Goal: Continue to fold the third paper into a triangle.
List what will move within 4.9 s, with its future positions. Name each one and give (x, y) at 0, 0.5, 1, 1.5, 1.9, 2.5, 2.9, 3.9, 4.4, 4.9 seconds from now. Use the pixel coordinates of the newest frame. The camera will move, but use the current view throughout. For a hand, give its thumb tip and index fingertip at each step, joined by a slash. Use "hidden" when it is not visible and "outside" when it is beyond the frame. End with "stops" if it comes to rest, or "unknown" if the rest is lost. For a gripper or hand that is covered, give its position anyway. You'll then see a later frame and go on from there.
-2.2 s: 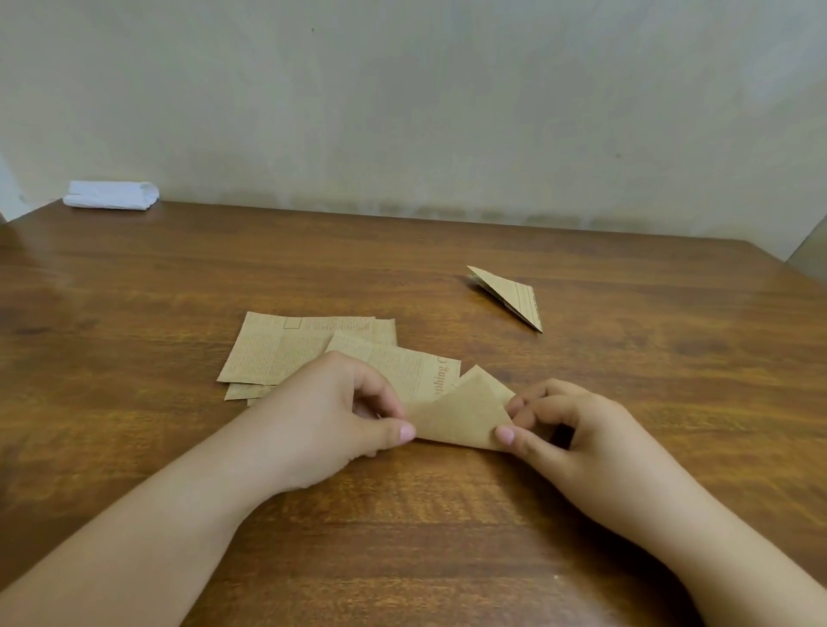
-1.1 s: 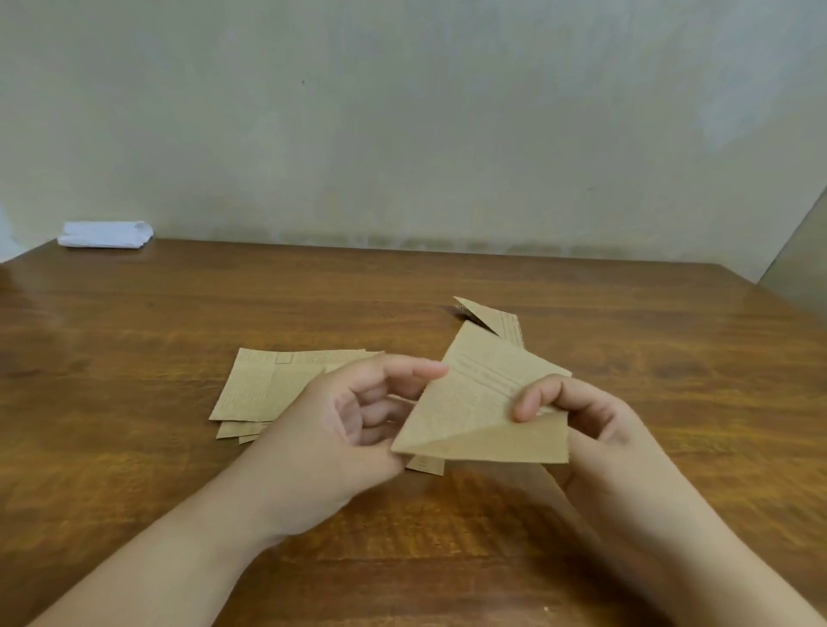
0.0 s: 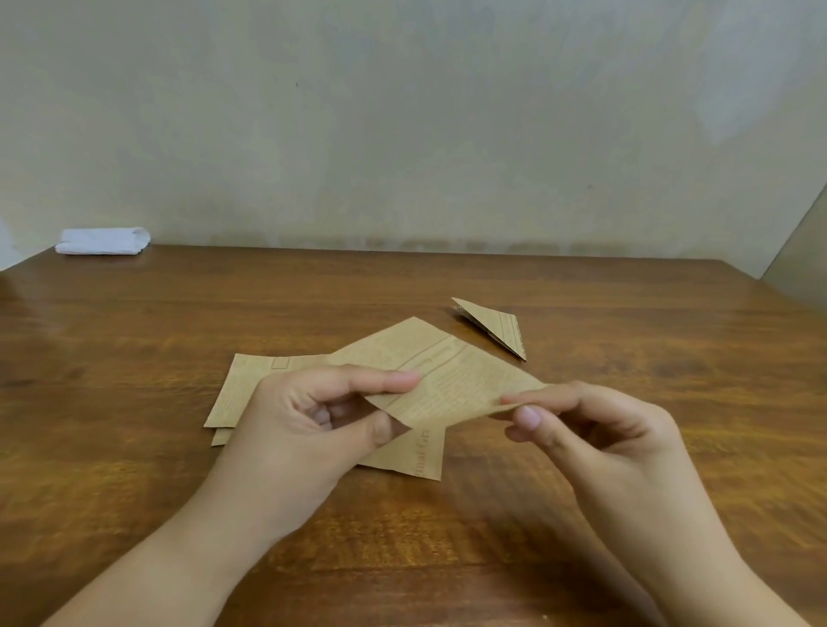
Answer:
brown paper folded into a triangle: (439, 372) (445, 362) (418, 492) (424, 483) (424, 472) (433, 460) (435, 460) (431, 461) (423, 466) (418, 467)
left hand: (411, 434)/(429, 386) (450, 410)/(404, 411) (462, 480)/(448, 383) (444, 455)/(446, 421) (449, 426)/(443, 403) (434, 430)/(449, 403) (436, 429)/(454, 405) (439, 430)/(451, 385) (438, 431)/(441, 398) (431, 434)/(437, 404)
right hand: (508, 424)/(497, 406) (530, 402)/(522, 414) (471, 467)/(484, 466) (488, 444)/(495, 449) (486, 440)/(488, 391) (510, 409)/(505, 382) (524, 390)/(509, 385) (527, 386)/(518, 420) (528, 392)/(514, 430) (507, 413)/(492, 436)

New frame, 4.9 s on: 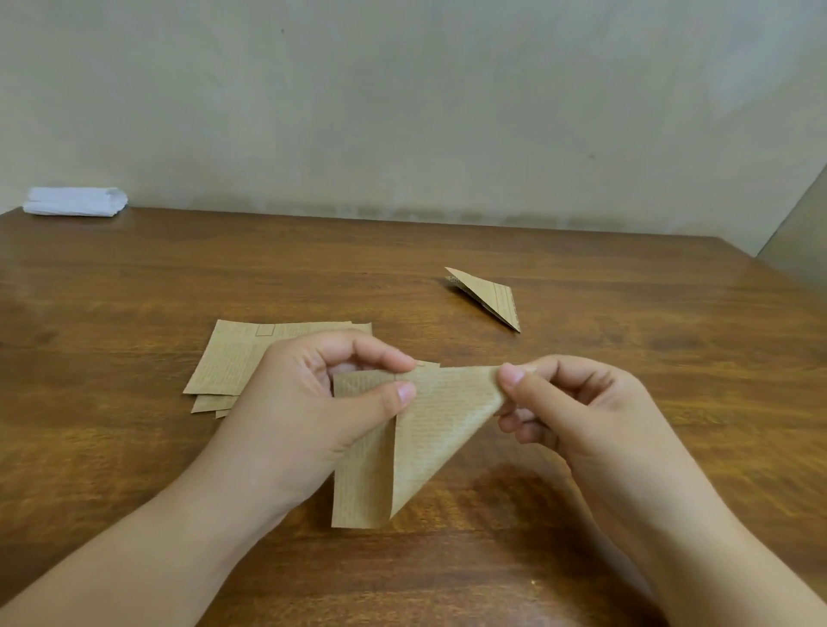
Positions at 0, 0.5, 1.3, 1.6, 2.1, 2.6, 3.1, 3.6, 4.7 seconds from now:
brown paper folded into a triangle: (408, 433) (405, 433) (420, 488) (473, 430) (481, 422) (470, 431) (433, 452) (429, 469) (435, 475)
brown paper sheet with red lettering: (424, 365) (424, 365) (424, 365) (424, 365) (424, 365) (335, 412) (319, 405) stops
left hand: (423, 400)/(430, 368) (420, 397)/(423, 368) (441, 443)/(455, 376) (482, 453)/(485, 419) (482, 471)/(504, 410) (481, 496)/(507, 419) (473, 421)/(448, 337) (460, 444)/(471, 384) (416, 414)/(461, 414)
right hand: (504, 378)/(487, 403) (504, 385)/(490, 413) (444, 436)/(455, 463) (489, 401)/(505, 425) (504, 403)/(510, 427) (479, 407)/(487, 422) (455, 419)/(462, 431) (455, 423)/(469, 443) (453, 429)/(465, 457)

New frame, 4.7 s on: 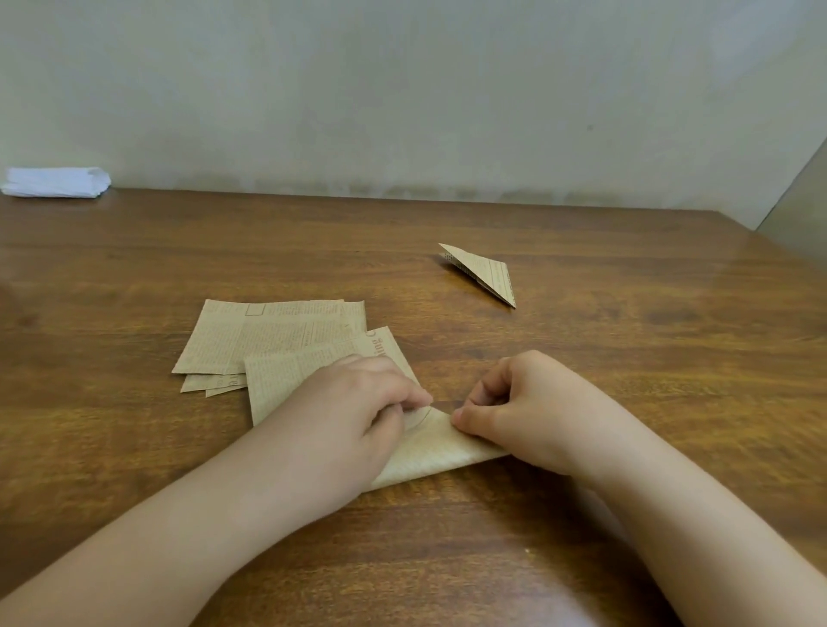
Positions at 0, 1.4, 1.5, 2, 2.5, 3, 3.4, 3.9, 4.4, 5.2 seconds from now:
brown paper folded into a triangle: (429, 449) (451, 448) (445, 443) (454, 446) (461, 447) (445, 442) (423, 447) (407, 454) (425, 449) (443, 444)
brown paper sheet with red lettering: (310, 368) (310, 368) (310, 368) (310, 368) (310, 368) (310, 368) (276, 395) (266, 393) (235, 419) (216, 428)
left hand: (409, 388)/(455, 388) (471, 429)/(468, 395) (475, 434)/(468, 390) (467, 435)/(462, 389) (472, 443)/(460, 395) (466, 453)/(448, 401) (424, 457)/(408, 368) (378, 462)/(380, 400) (402, 472)/(406, 470) (406, 451)/(414, 401)
right hand: (447, 403)/(459, 430) (466, 480)/(463, 493) (454, 463)/(463, 474) (514, 442)/(548, 476) (521, 453)/(538, 463) (456, 461)/(473, 476) (459, 455)/(470, 471) (439, 466)/(473, 477) (450, 465)/(489, 477) (468, 422)/(489, 413)

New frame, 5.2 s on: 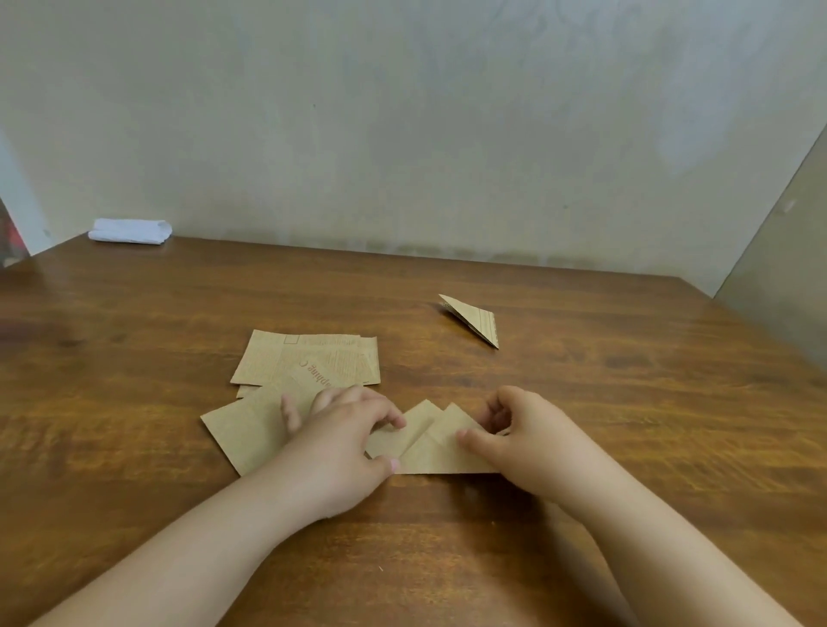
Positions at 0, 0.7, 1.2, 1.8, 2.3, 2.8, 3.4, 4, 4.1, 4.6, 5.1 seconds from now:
brown paper folded into a triangle: (433, 442) (423, 378) (387, 341) (409, 359) (415, 324) (422, 332) (419, 348) (424, 418) (424, 420) (426, 425) (416, 412)
brown paper sheet with red lettering: (271, 416) (278, 386) (278, 386) (278, 386) (278, 386) (278, 386) (278, 386) (278, 386) (278, 386) (274, 397) (270, 406)
left hand: (404, 446)/(412, 410) (427, 396)/(429, 356) (417, 363)/(414, 334) (393, 357)/(371, 337) (414, 371)/(427, 343) (408, 348)/(406, 331) (406, 366)/(404, 346) (428, 424)/(427, 411) (427, 428)/(425, 411) (426, 425)/(442, 395) (423, 427)/(436, 402)
right hand: (452, 425)/(468, 421) (446, 358)/(448, 323) (416, 376)/(403, 348) (442, 389)/(424, 334) (455, 366)/(440, 348) (452, 351)/(447, 342) (447, 365)/(440, 357) (425, 409)/(438, 424) (423, 411)/(437, 423) (429, 413)/(463, 412) (406, 433)/(420, 443)

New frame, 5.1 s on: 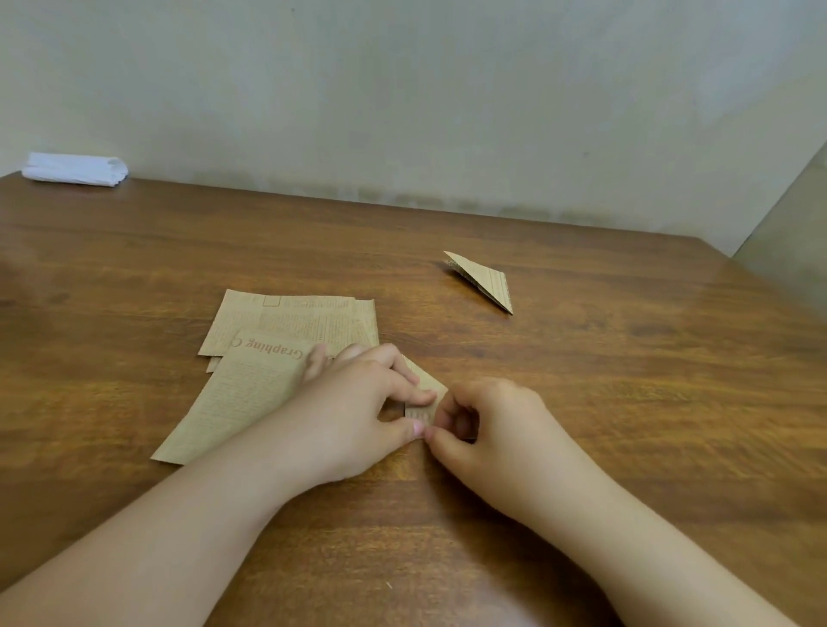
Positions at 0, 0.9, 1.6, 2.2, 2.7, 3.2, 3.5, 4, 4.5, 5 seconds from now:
brown paper folded into a triangle: (426, 394) (448, 412) (436, 399) (433, 407) (448, 419) (456, 344) (452, 286) (455, 298) (457, 288) (444, 315)
brown paper sheet with red lettering: (246, 392) (242, 396) (250, 401) (227, 399) (229, 399) (246, 397) stops
left hand: (435, 412)/(448, 380) (432, 417)/(447, 382) (441, 421)/(429, 422) (409, 427)/(426, 421) (408, 412)/(430, 422) (480, 409)/(511, 329) (453, 381)/(483, 358) (458, 378)/(480, 337) (474, 375)/(471, 355) (480, 355)/(389, 276)
right hand: (415, 421)/(432, 433) (503, 425)/(515, 446) (432, 424)/(454, 433) (446, 427)/(457, 429) (476, 451)/(489, 434) (486, 394)/(492, 382) (475, 386)/(468, 361) (474, 383)/(473, 357) (492, 366)/(478, 368) (471, 373)/(471, 387)

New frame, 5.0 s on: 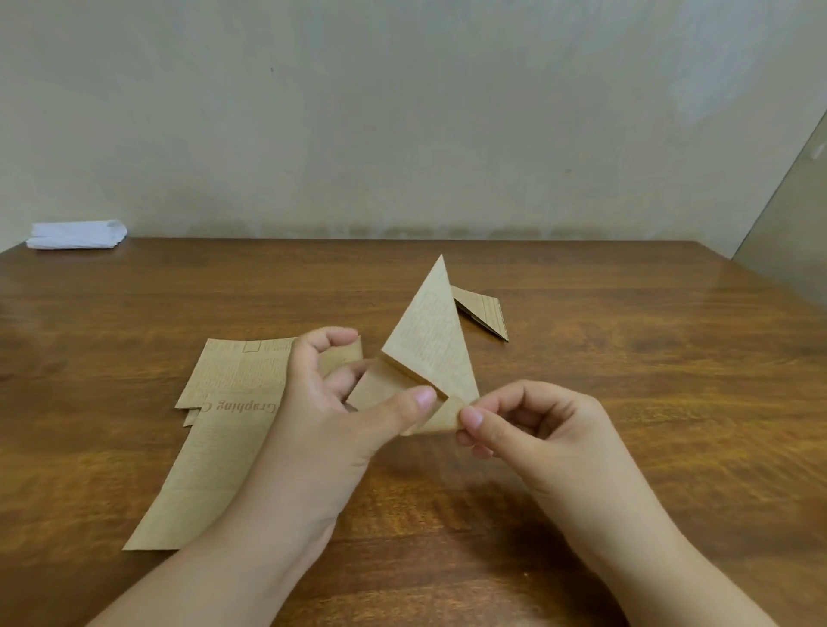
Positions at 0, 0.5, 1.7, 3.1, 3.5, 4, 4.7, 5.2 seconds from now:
brown paper folded into a triangle: (425, 359) (403, 405) (392, 401) (397, 405) (402, 427) (406, 446) stops
left hand: (462, 401)/(369, 324) (451, 439)/(431, 393) (445, 428)/(438, 392) (443, 438)/(427, 393) (438, 471)/(421, 410) (435, 467)/(413, 326) (417, 478)/(407, 488) (425, 499)/(407, 486)
right hand: (457, 419)/(461, 431) (443, 443)/(466, 415) (457, 437)/(450, 459) (460, 434)/(463, 462) (456, 451)/(467, 470) (418, 502)/(433, 505) (419, 497)/(433, 501) (404, 495)/(438, 501)

